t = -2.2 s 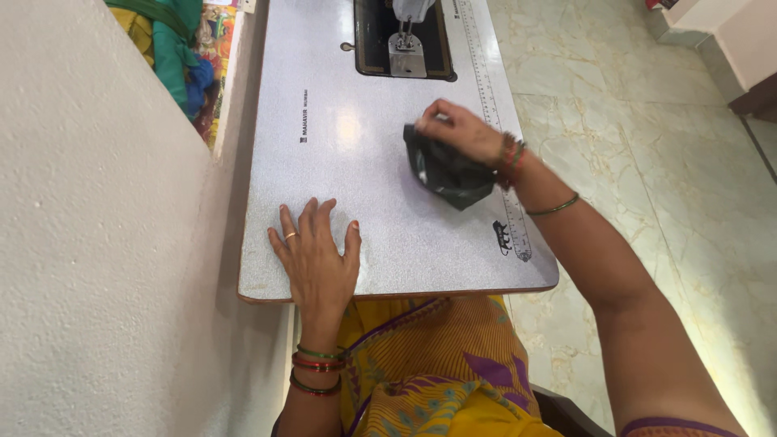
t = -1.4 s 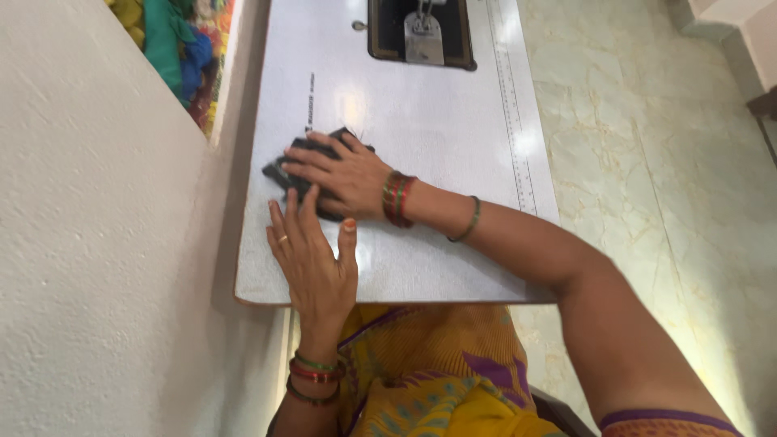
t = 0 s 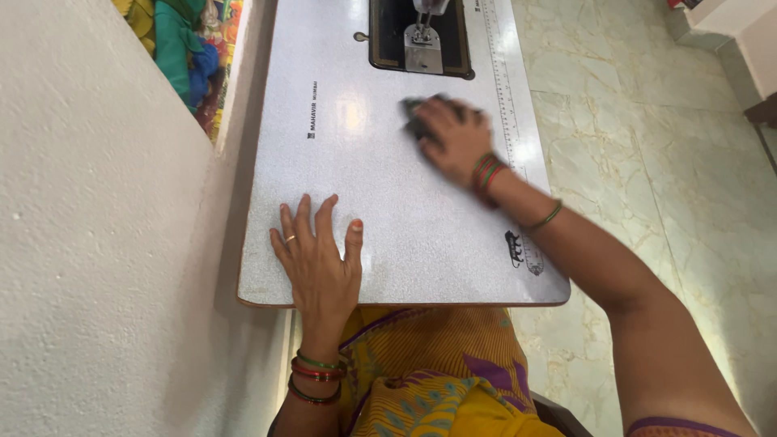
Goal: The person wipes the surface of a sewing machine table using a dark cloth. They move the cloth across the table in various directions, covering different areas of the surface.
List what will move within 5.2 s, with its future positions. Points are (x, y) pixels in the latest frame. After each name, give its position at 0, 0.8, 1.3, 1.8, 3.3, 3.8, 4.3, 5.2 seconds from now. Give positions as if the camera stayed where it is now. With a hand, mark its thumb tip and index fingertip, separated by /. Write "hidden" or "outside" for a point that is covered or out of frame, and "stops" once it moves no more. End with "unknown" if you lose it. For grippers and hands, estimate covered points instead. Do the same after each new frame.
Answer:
dark cloth: (437, 124) (424, 109) (421, 127) (380, 152) (438, 107) (423, 121) (374, 149) (357, 168)
right hand: (421, 147)/(417, 108) (407, 126)/(406, 88) (401, 149)/(402, 111) (371, 180)/(358, 141) (416, 121)/(420, 87) (401, 141)/(404, 103) (370, 184)/(354, 144) (348, 202)/(332, 165)

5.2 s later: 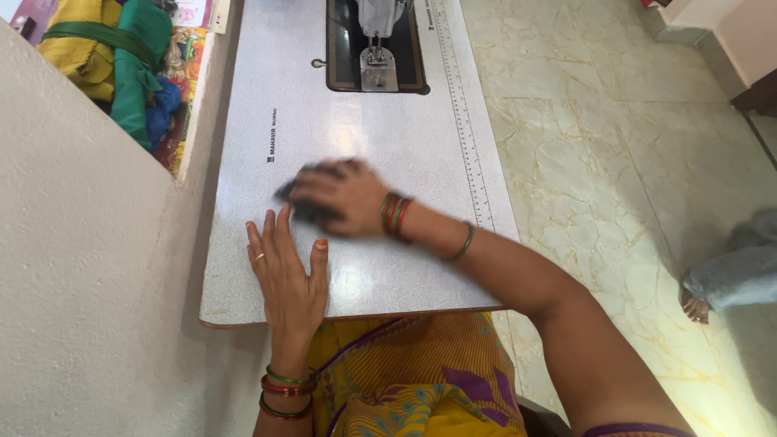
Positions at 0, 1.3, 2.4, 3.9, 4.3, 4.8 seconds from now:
dark cloth: (319, 192) (423, 155) (407, 136) (380, 152) (360, 176) (368, 170)
left hand: (325, 238)/(285, 208) (347, 243)/(308, 213) (349, 242)/(314, 213) (349, 241)/(317, 213) (348, 247)/(317, 216) (349, 251)/(317, 222)
right hand: (314, 225)/(295, 191) (410, 186)/(403, 144) (385, 162)/(385, 125) (365, 184)/(361, 143) (354, 213)/(339, 171) (358, 205)/(349, 163)

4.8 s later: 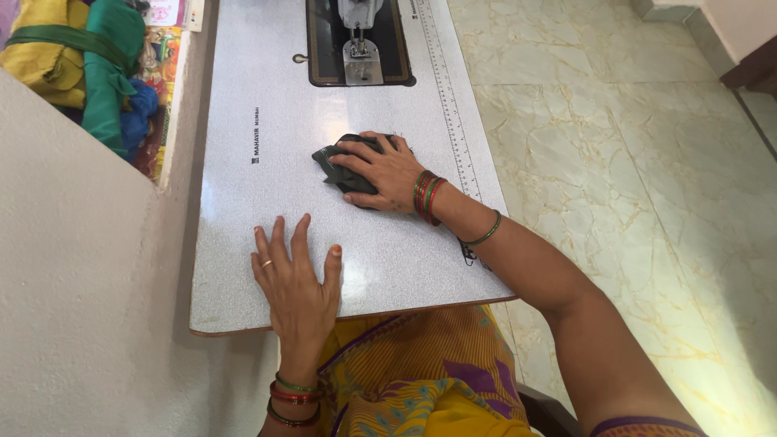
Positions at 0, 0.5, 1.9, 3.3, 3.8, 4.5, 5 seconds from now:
dark cloth: (356, 165) (384, 135) (425, 94) (235, 154) (306, 222) (423, 275) (440, 248)
left hand: (338, 247)/(305, 219) (346, 251)/(322, 226) (340, 247)/(318, 225) (157, 285)/(164, 253) (161, 266)/(174, 247) (217, 259)/(205, 248) (347, 265)/(325, 239)
right hand: (347, 201)/(336, 159) (368, 164)/(371, 117) (408, 111)/(404, 74) (228, 177)/(211, 147) (305, 254)/(276, 230) (429, 308)/(398, 266) (439, 281)/(417, 237)

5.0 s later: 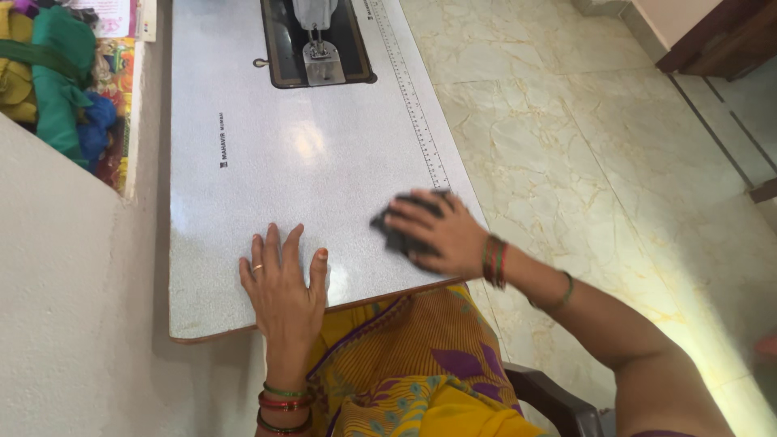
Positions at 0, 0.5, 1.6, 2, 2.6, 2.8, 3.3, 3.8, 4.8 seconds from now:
dark cloth: (413, 227) (392, 126) (379, 124) (357, 176) (253, 222) (220, 224) (194, 272) (191, 108) (284, 123)
left hand: (323, 250)/(298, 229) (321, 244)/(295, 226) (266, 261)/(235, 237) (264, 262)/(234, 234) (311, 216)/(285, 182) (273, 212)/(246, 185) (255, 262)/(201, 233) (235, 96)/(193, 79) (321, 119)/(290, 92)
right hand: (414, 259)/(390, 219) (386, 147)/(374, 114) (372, 148)/(357, 114) (357, 162)/(356, 117) (404, 247)/(388, 202) (405, 242)/(389, 198) (405, 236)/(391, 196) (405, 237)/(392, 198) (401, 240)/(386, 203)

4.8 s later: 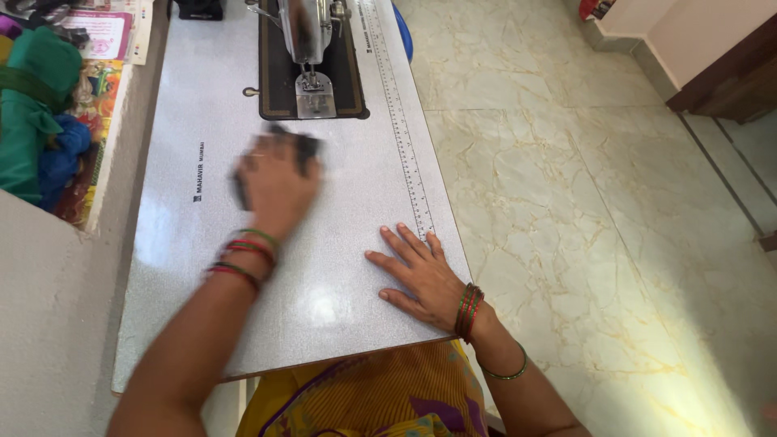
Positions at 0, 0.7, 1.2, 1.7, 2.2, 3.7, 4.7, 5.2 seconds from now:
dark cloth: (276, 164) (301, 188) (175, 214) (355, 271) (228, 256) (397, 177) (380, 124) (183, 200)
left hand: (313, 161)/(284, 134) (339, 200)/(320, 165) (230, 204)/(185, 183) (218, 230)/(212, 191) (91, 317)/(105, 285) (164, 292)/(151, 277) (156, 292)/(150, 282) (136, 303)/(124, 286)
right hand: (381, 293)/(369, 252) (384, 285)/(373, 246) (385, 285)/(375, 248) (342, 308)/(332, 244) (219, 288)/(191, 253) (372, 197)/(379, 154) (344, 131)/(379, 89) (155, 237)/(162, 184)

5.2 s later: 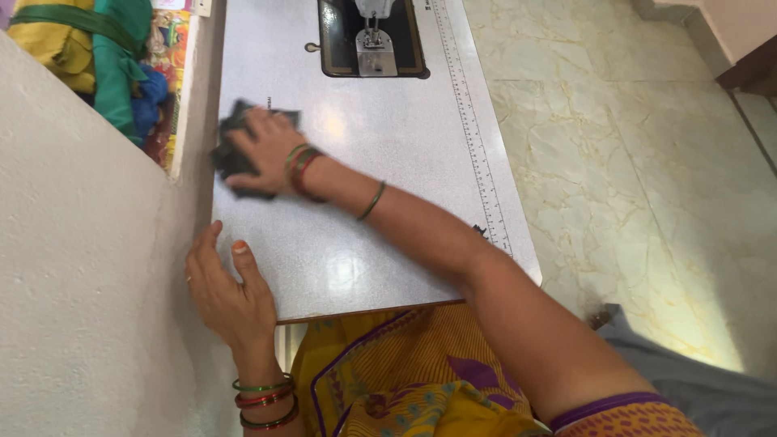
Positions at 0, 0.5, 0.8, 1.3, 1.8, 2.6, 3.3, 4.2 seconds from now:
dark cloth: (251, 148) (445, 103) (476, 176) (431, 267) (393, 205) (327, 239) (291, 273) outside
left hand: (237, 241)/(217, 225) (247, 236)/(234, 227) (247, 236)/(233, 226) (251, 237)/(233, 225) (259, 240)/(237, 228) (250, 237)/(231, 222) (177, 293)/(190, 234) (239, 242)/(233, 232)
right hand: (225, 182)/(231, 130) (422, 114)/(444, 77) (459, 197)/(475, 155) (448, 263)/(440, 244) (397, 217)/(393, 161) (325, 282)/(287, 252) (296, 335)/(253, 296) (238, 3)/outside

